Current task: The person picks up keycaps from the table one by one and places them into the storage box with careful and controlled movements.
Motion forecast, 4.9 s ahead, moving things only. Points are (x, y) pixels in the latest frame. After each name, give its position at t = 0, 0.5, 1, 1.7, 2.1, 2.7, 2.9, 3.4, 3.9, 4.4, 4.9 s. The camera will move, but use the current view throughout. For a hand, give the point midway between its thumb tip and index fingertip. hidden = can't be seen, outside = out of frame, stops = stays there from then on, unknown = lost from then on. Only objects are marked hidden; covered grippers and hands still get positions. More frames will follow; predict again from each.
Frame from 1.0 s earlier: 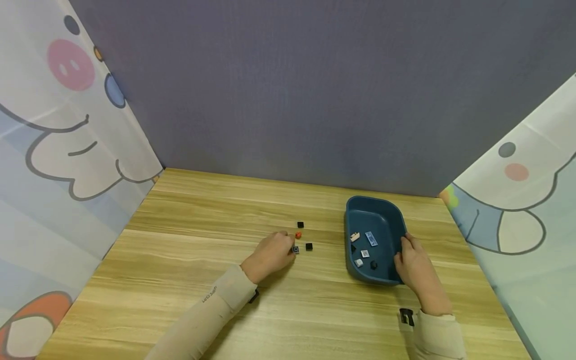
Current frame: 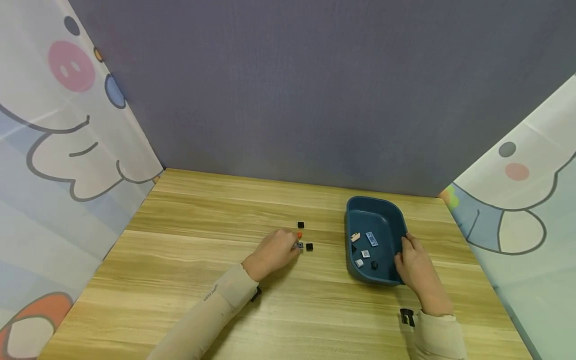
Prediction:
gray keycap: (301, 246) (314, 229) (352, 231) (372, 234) (360, 248) stops
left hand: (292, 255) (311, 237) (349, 239) (370, 241) (371, 241) (357, 233) (344, 231) (312, 224) (295, 224) (296, 229) (297, 230)

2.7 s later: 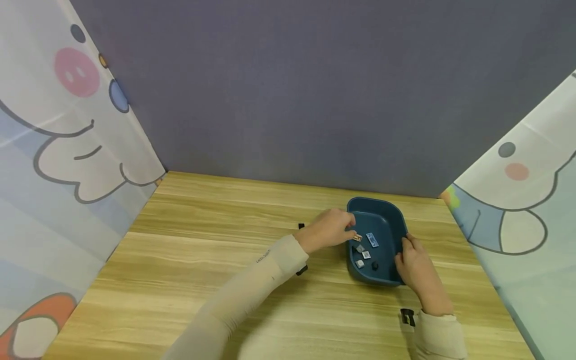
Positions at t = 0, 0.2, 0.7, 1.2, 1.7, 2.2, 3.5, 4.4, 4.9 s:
black keycap: (301, 226) (301, 226) (301, 226) (301, 226) (301, 226) (302, 226) (315, 219) (362, 233) (372, 241)
left hand: (357, 233) (344, 231) (312, 224) (296, 225) (297, 230) (298, 231) (312, 224) (363, 238) (373, 247)

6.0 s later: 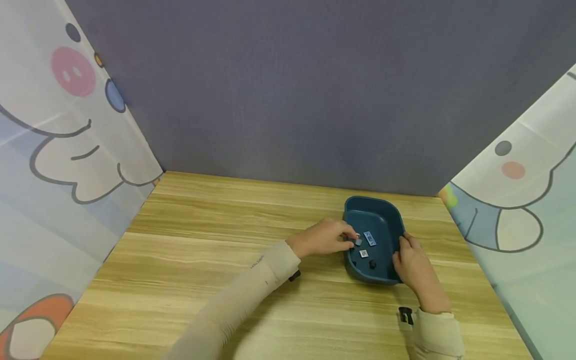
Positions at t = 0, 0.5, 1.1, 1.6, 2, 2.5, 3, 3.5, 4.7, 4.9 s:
red keycap: (297, 236) (297, 236) (297, 236) (297, 236) (297, 236) (298, 236) (298, 235) (297, 235) (353, 236) (366, 243)
left hand: (357, 246) (311, 230) (293, 239) (297, 242) (297, 242) (298, 240) (299, 240) (297, 241) (357, 245) (370, 252)

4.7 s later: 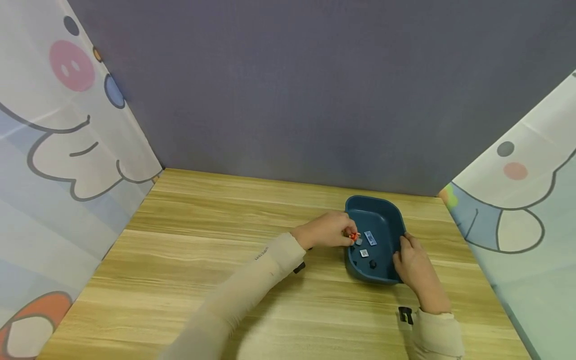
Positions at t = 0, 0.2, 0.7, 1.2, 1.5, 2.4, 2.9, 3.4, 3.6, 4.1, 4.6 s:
red keycap: (354, 236) (367, 243) (368, 247) (357, 259) stops
black keycap: (308, 246) (308, 246) (308, 246) (308, 246) (308, 246) (308, 246) (308, 246) (307, 245) (309, 244) (313, 230) (340, 229)
left hand: (358, 245) (371, 251) (373, 255) (366, 249) (340, 239) (304, 248) (305, 252) (305, 252) (305, 251) (311, 239) (337, 238)

